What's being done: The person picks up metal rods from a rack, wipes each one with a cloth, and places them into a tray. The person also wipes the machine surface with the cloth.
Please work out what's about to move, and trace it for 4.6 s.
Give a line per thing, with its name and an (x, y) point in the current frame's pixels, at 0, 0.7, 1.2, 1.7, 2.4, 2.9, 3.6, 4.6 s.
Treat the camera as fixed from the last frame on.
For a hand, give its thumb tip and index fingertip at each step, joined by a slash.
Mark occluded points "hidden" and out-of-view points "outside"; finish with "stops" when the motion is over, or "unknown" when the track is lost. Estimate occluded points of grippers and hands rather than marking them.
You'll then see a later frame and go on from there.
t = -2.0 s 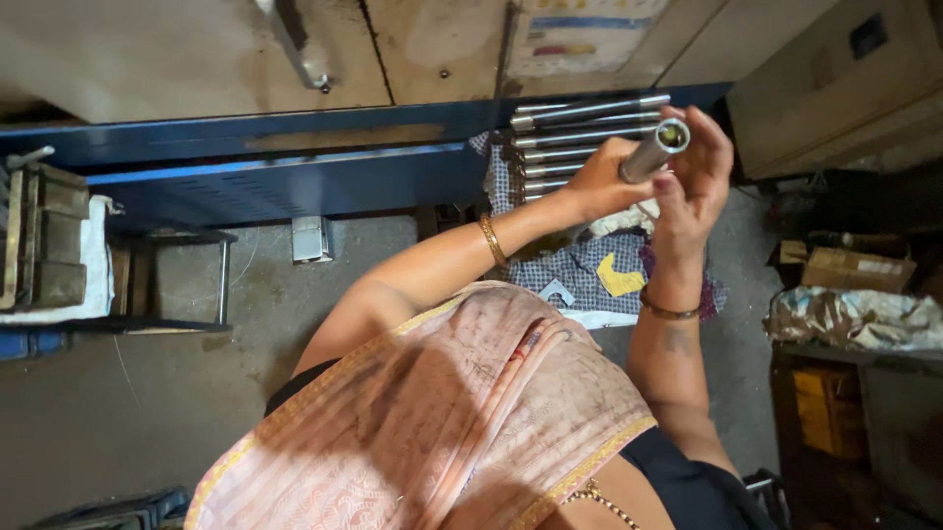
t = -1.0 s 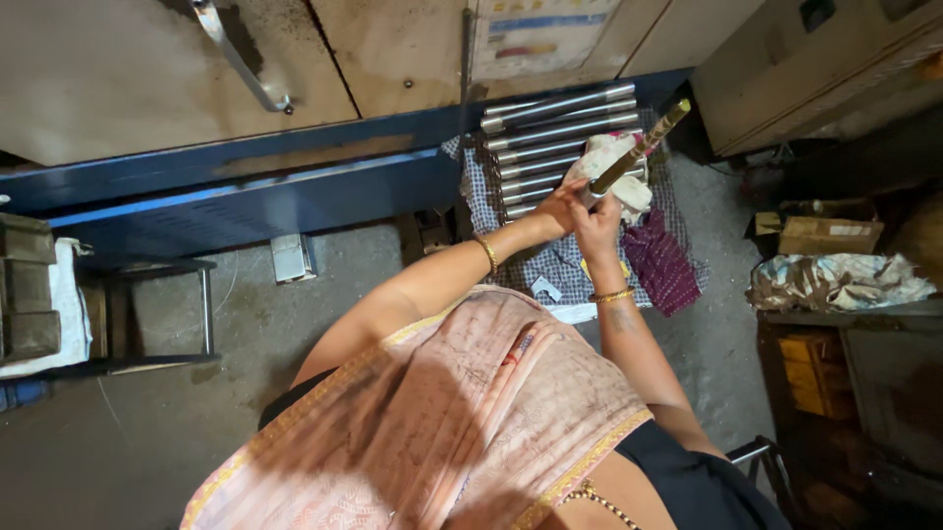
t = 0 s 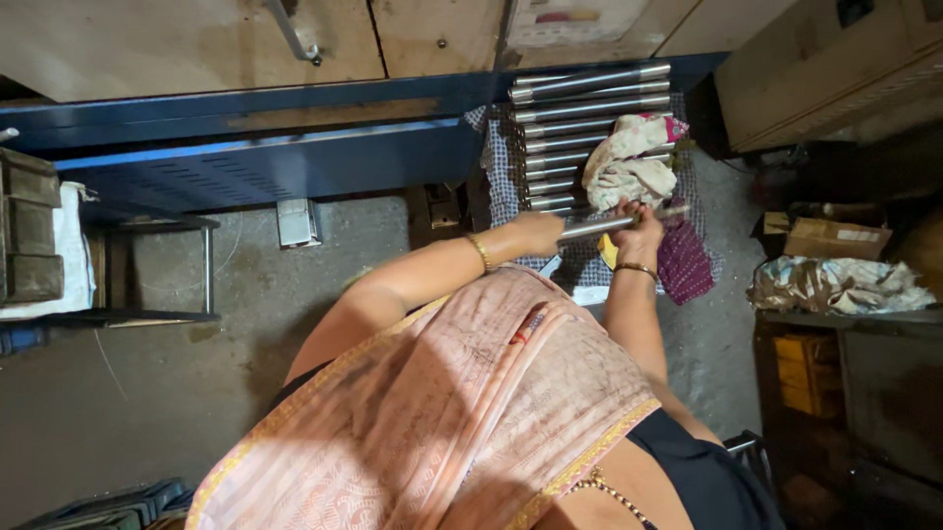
shiny steel tube: (560, 234) (415, 270) (329, 230) (406, 213) (389, 244) (252, 270) (207, 321) (212, 325)
thin cleaning rod wrapped in olive-green cloth: (648, 216) (600, 241) (609, 245) (597, 224) stops
left hand: (550, 248)/(550, 242) (428, 281)/(419, 278) (341, 239)/(334, 228) (409, 231)/(398, 212) (393, 228)/(385, 222) (268, 270)/(265, 257) (233, 335)/(235, 322) (244, 308)/(235, 303)
right hand: (660, 200)/(646, 193) (678, 213)/(662, 205) (685, 226)/(672, 225) (577, 165)/(576, 157) (366, 266)/(352, 253) (280, 303)/(262, 273) (183, 343)/(158, 316) (166, 384)/(125, 361)

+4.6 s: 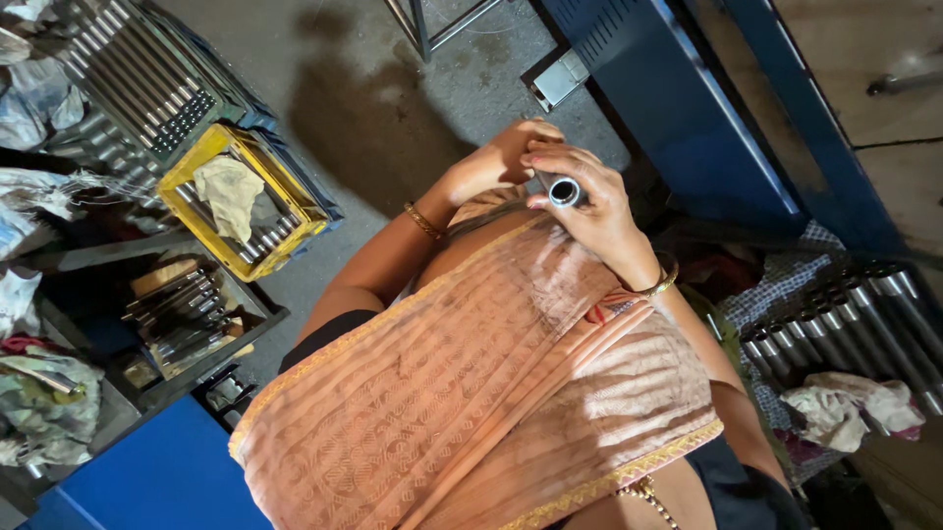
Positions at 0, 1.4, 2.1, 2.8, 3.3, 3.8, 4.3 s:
shiny steel tube: (553, 177) (515, 87) (557, 155) (557, 176) (538, 108) (591, 133) (634, 191)
left hand: (548, 166)/(549, 156) (537, 97)/(519, 79) (558, 118)/(568, 122) (559, 129)/(565, 138) (569, 122)/(567, 124) (592, 63)/(583, 49) (667, 130)/(641, 132)
right hand: (525, 206)/(533, 165) (587, 160)/(616, 118) (550, 177)/(578, 160) (539, 204)/(553, 157) (585, 173)/(608, 125) (590, 211)/(608, 203) (611, 226)/(631, 226)

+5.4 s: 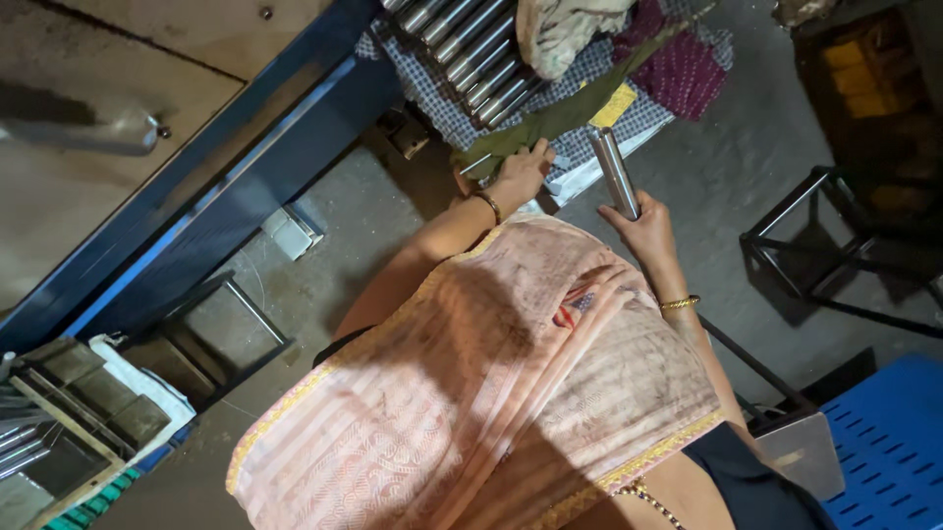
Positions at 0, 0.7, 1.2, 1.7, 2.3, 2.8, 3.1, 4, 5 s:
shiny steel tube: (617, 177) (588, 126) (553, 156) (553, 159) (556, 152) (572, 136) (552, 139) (565, 141) (563, 142)
pale blue flat snap gauge: (554, 162) (522, 138) (525, 128) (535, 134) (540, 124) (510, 116) (523, 101) (550, 104) (533, 126)
left hand: (551, 166)/(558, 149) (524, 91)/(528, 103) (525, 82)/(537, 106) (541, 98)/(550, 129) (548, 88)/(556, 113) (500, 78)/(511, 91) (526, 71)/(531, 98) (566, 70)/(570, 97) (535, 85)/(536, 116)
right hand: (602, 208)/(620, 210) (577, 165)/(596, 170) (554, 188)/(580, 178) (556, 197)/(571, 189) (557, 185)/(571, 171) (565, 163)/(583, 155) (552, 173)/(571, 163) (561, 177)/(584, 171) (566, 172)/(592, 164)

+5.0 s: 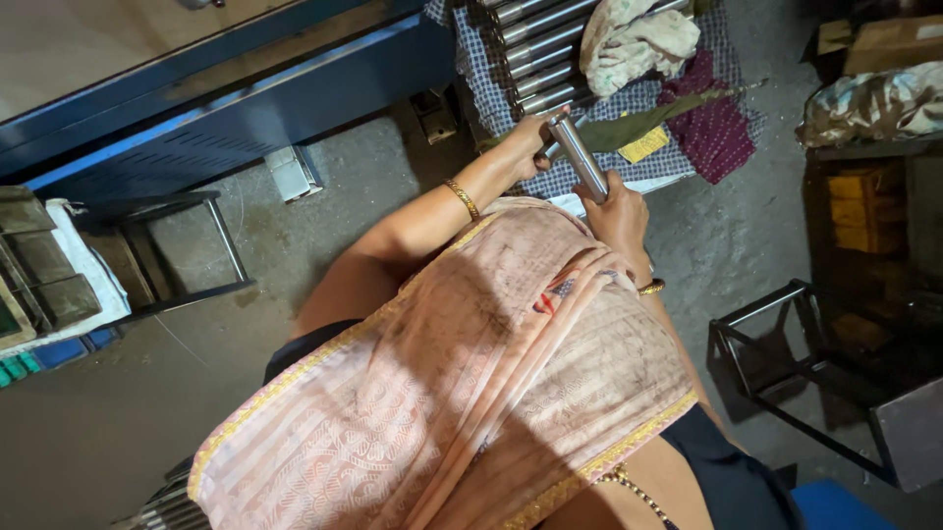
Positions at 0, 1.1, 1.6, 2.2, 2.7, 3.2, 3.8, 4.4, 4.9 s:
shiny steel tube: (581, 159) (576, 164) (580, 164) (626, 164) (590, 148) (444, 158) (268, 204) (156, 252) (71, 257)
pale blue flat snap gauge: (557, 135) (573, 119) (578, 120) (550, 170) (564, 163) (559, 152) (559, 152) (559, 152) hidden
left hand: (570, 99)/(562, 129) (586, 97)/(587, 125) (599, 96)/(603, 118) (576, 148)/(564, 155) (564, 154)/(571, 141) (433, 147)/(452, 143) (190, 202)/(215, 190) (163, 263)/(153, 246) (127, 289)/(128, 277)
right hand: (574, 188)/(600, 188) (564, 205)/(580, 205) (567, 200)/(584, 203) (597, 185)/(613, 192) (567, 180)/(584, 182) (456, 193)/(464, 167) (350, 229)/(360, 210) (262, 255)/(269, 252) (127, 240)/(152, 241)

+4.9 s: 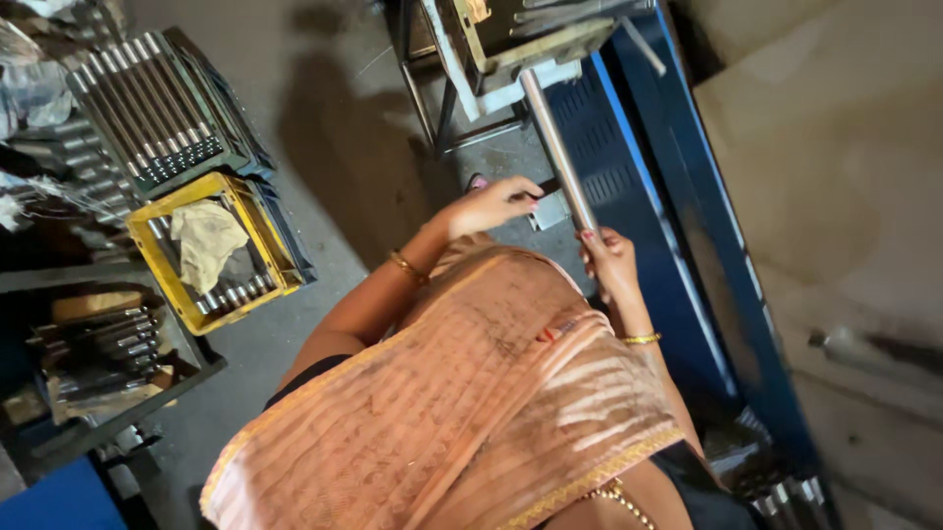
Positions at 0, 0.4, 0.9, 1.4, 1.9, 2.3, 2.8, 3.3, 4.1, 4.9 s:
shiny steel tube: (564, 169) (534, 51) outside (473, 4) (476, 9) outside outside outside (537, 4) (560, 14)
left hand: (530, 209)/(532, 198) (495, 101)/(492, 88) (459, 83)/(456, 77) (445, 48)/(440, 38) (428, 30)/(424, 19) (410, 26)/(407, 27) (383, 15)/(381, 20) (412, 39)/(404, 32) (482, 72)/(482, 56) (503, 96)/(498, 82)
right hand: (587, 230)/(578, 240) (553, 71)/(552, 97) outside/(507, 11) (488, 50)/(506, 37) (487, 22)/(496, 20) outside outside outside (564, 2)/(579, 3) (605, 11)/(622, 10)

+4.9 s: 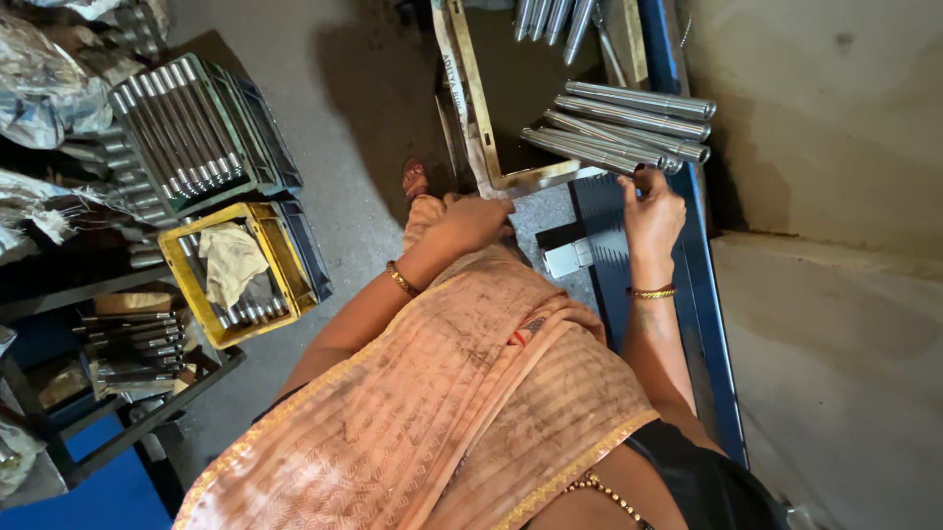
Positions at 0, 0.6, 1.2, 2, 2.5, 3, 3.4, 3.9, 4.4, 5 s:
left hand: (509, 234)/(507, 215) (511, 243)/(507, 224) (503, 261)/(503, 239) (515, 381)/(526, 361) (568, 431)/(580, 414) outside outside outside outside outside
right hand: (621, 177)/(639, 179) (639, 191)/(650, 191) (683, 250)/(687, 251) (706, 496)/(707, 498) outside outside outside outside outside outside

